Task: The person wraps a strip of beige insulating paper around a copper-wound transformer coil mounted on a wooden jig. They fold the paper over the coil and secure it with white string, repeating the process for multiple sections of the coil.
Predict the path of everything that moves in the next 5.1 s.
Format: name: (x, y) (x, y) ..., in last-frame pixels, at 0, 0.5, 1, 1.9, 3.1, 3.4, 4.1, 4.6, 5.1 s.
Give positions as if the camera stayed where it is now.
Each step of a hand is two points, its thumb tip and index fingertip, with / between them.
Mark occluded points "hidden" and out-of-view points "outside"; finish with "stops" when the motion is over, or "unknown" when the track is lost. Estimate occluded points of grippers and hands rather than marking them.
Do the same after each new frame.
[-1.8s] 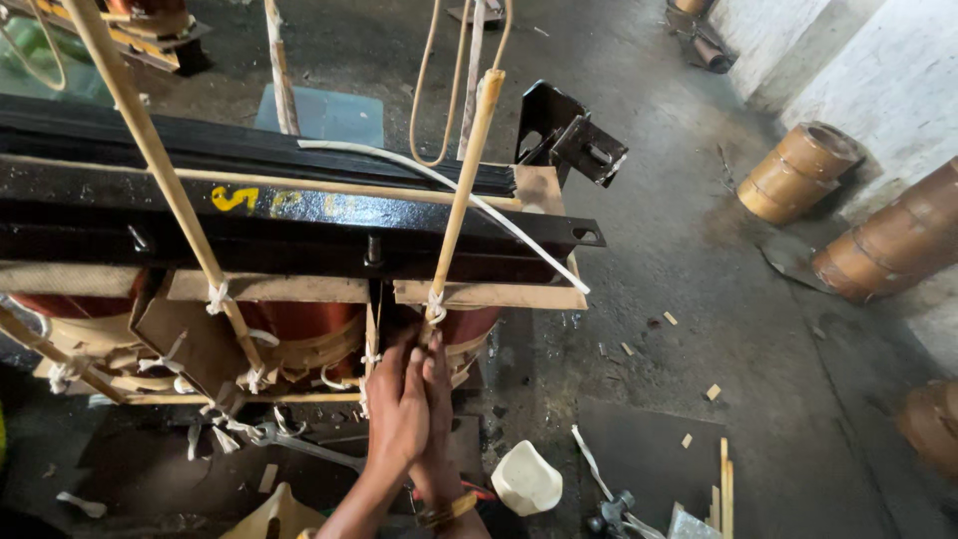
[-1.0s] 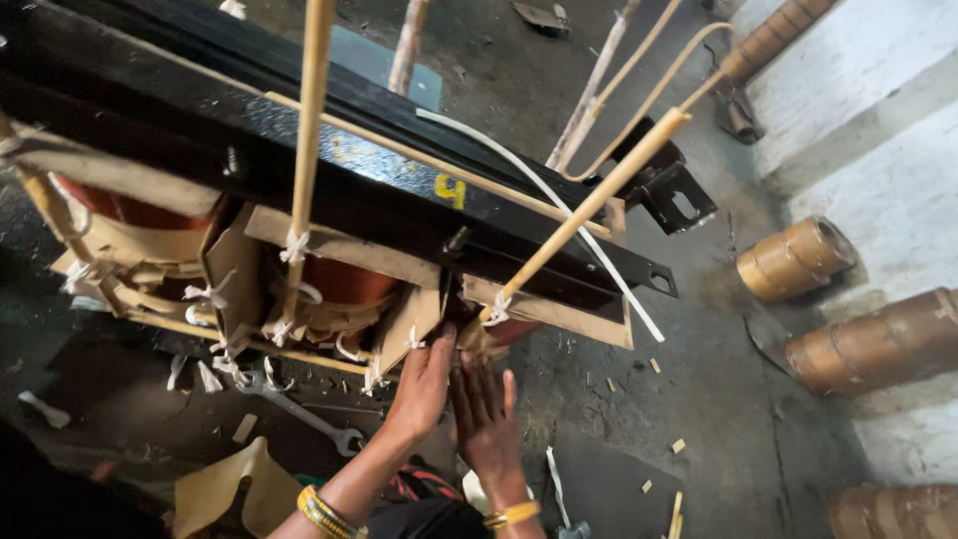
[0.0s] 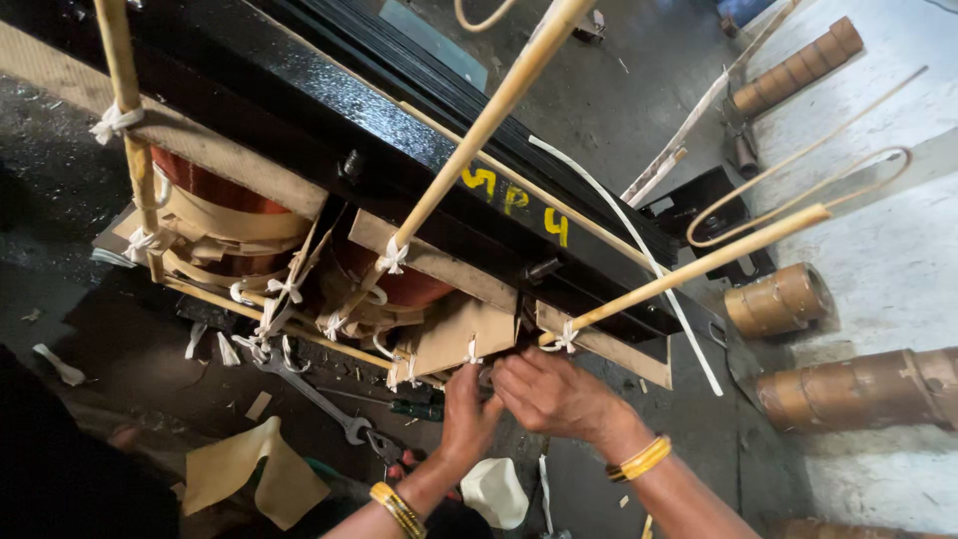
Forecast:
short beige paper strip: (257, 461) (257, 461) (257, 461) (257, 461) (186, 462) outside outside outside outside
left hand: (503, 389)/(488, 368) (489, 373)/(485, 373) (489, 373)/(493, 371) (492, 393)/(481, 382) (256, 502)/(300, 463) (234, 529)/(248, 506) (400, 533)/(412, 530) outside outside
right hand: (512, 391)/(502, 370) (507, 387)/(494, 369) (518, 393)/(503, 369) (518, 385)/(519, 382) (275, 479)/(288, 457) outside outside outside outside

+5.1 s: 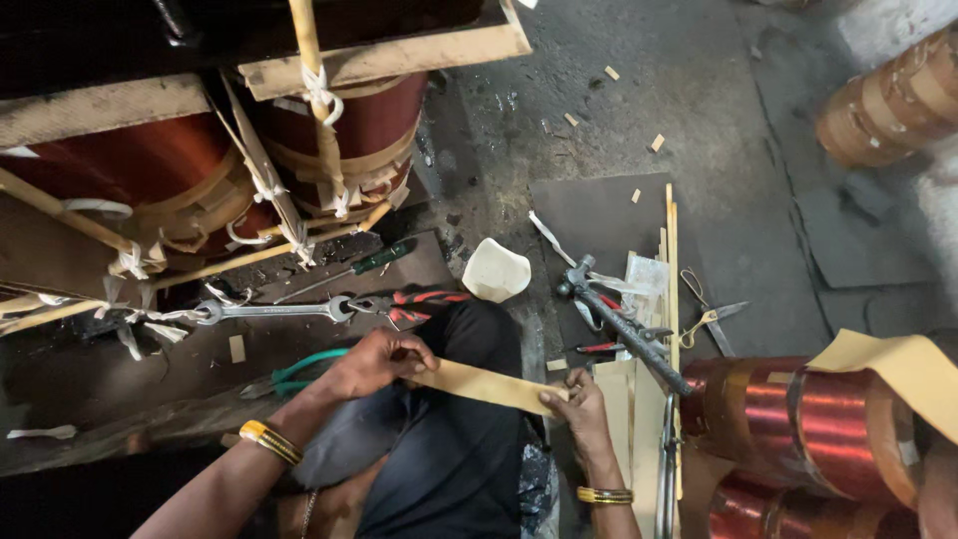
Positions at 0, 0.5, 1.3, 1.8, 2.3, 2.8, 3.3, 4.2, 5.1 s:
short beige paper strip: (485, 386) (458, 371) (92, 491) outside outside outside outside (37, 317) outside
left hand: (422, 369)/(433, 367) (396, 371)/(406, 370) (76, 512)/(109, 471) (14, 421)/(48, 394) outside/(34, 367) outside outside (11, 270)/outside outside
right hand: (545, 392)/(563, 386) (527, 351)/(530, 338) (425, 293)/(420, 272) (410, 279)/(406, 259) (50, 439)/outside (21, 390)/outside (6, 351)/(14, 332) (15, 220)/(45, 208) outside/(37, 226)

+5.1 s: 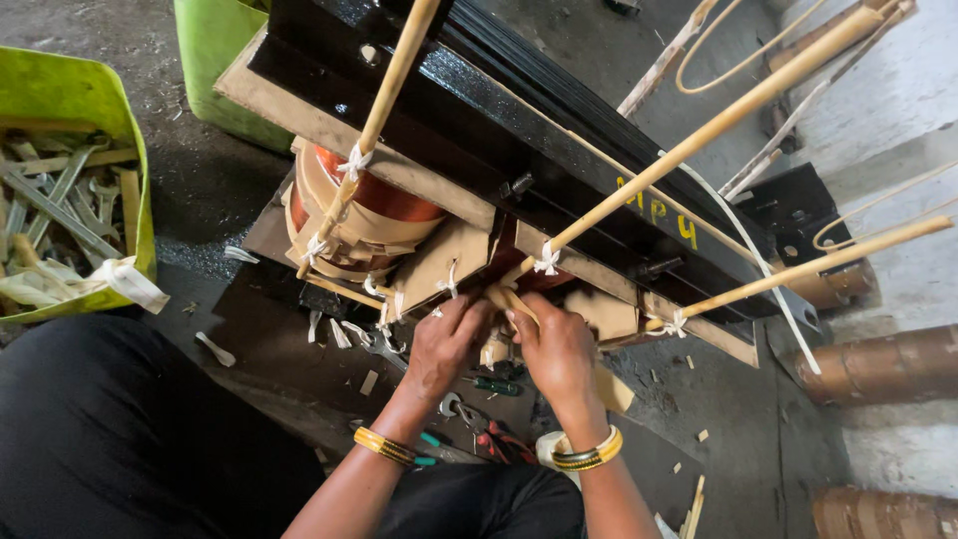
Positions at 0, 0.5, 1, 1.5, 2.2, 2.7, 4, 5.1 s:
short beige paper strip: (519, 310) (521, 314) (569, 387) (475, 354) (470, 342) (468, 315) (545, 356) (487, 269)
left hand: (483, 324)/(484, 305) (490, 306)/(480, 302) (487, 317)/(478, 307) (482, 301)/(484, 297) (484, 296)/(480, 294) (497, 315)/(497, 298) (491, 315)/(486, 308) (480, 283)/(472, 276)
right hand: (511, 309)/(519, 314) (527, 322)/(532, 327) (462, 306)/(477, 313) (517, 293)/(525, 276) (505, 300)/(511, 281) (526, 309)/(526, 279) (551, 376)/(572, 373) (499, 276)/(516, 264)

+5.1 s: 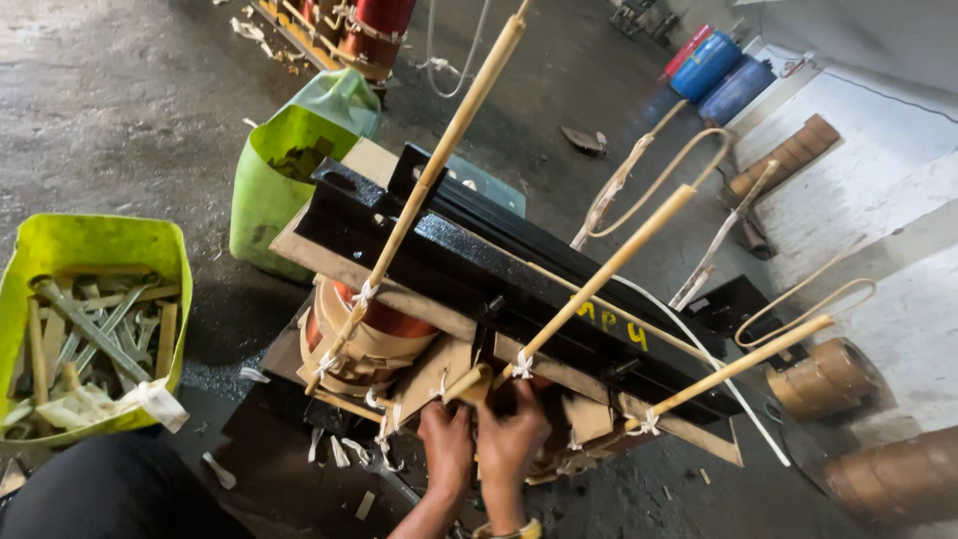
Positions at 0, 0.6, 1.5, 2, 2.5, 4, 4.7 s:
short beige paper strip: (470, 385) (469, 390) (504, 432) (469, 381) (493, 372) (486, 395) (498, 388)
left hand: (465, 398)/(459, 392) (483, 421)/(476, 410) (485, 418)/(477, 416) (469, 394)/(465, 401) (480, 406)/(475, 398) (481, 406)/(471, 403) (475, 401)/(470, 405)
right hand: (479, 391)/(494, 379) (504, 404)/(506, 397) (500, 466)/(517, 471) (508, 396)/(498, 399) (488, 394)/(510, 400) (476, 391)/(479, 413) (490, 390)/(517, 382)

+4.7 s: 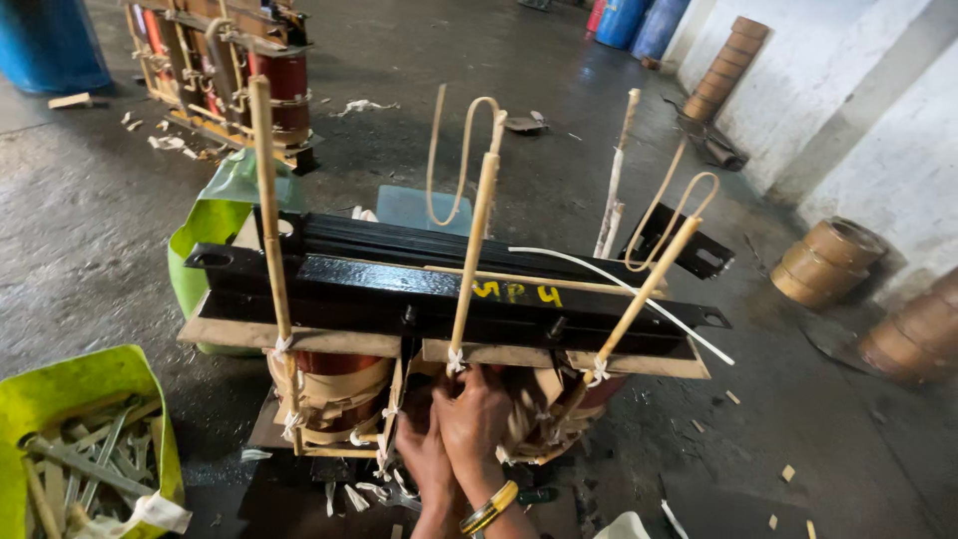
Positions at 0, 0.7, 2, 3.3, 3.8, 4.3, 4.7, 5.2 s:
left hand: (437, 403)/(436, 408) (450, 394)/(455, 378) (450, 380)/(456, 379) (447, 389)/(458, 381) (426, 387)/(456, 397) (424, 378)/(453, 381) (430, 387)/(439, 382) (441, 407)/(430, 400)
right hand: (437, 388)/(460, 373) (472, 410)/(472, 388) (608, 536)/outside (505, 451)/(503, 434) (463, 421)/(455, 414) (461, 413)/(447, 398) (440, 402)/(428, 386) (418, 403)/(404, 385)

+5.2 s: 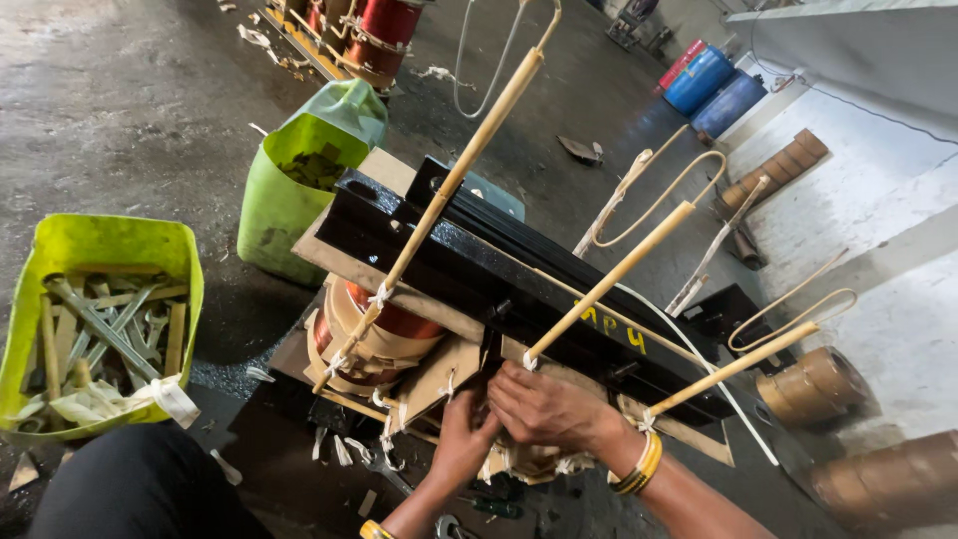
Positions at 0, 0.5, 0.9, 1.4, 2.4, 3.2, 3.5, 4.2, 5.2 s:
left hand: (497, 411)/(484, 399) (493, 396)/(495, 389) (495, 394)/(501, 382) (423, 461)/(431, 442) outside outside outside outside (303, 489)/(338, 463)
right hand: (506, 407)/(496, 385) (530, 436)/(518, 419) (519, 425)/(515, 404) (465, 452)/(441, 430) outside outside outside outside outside

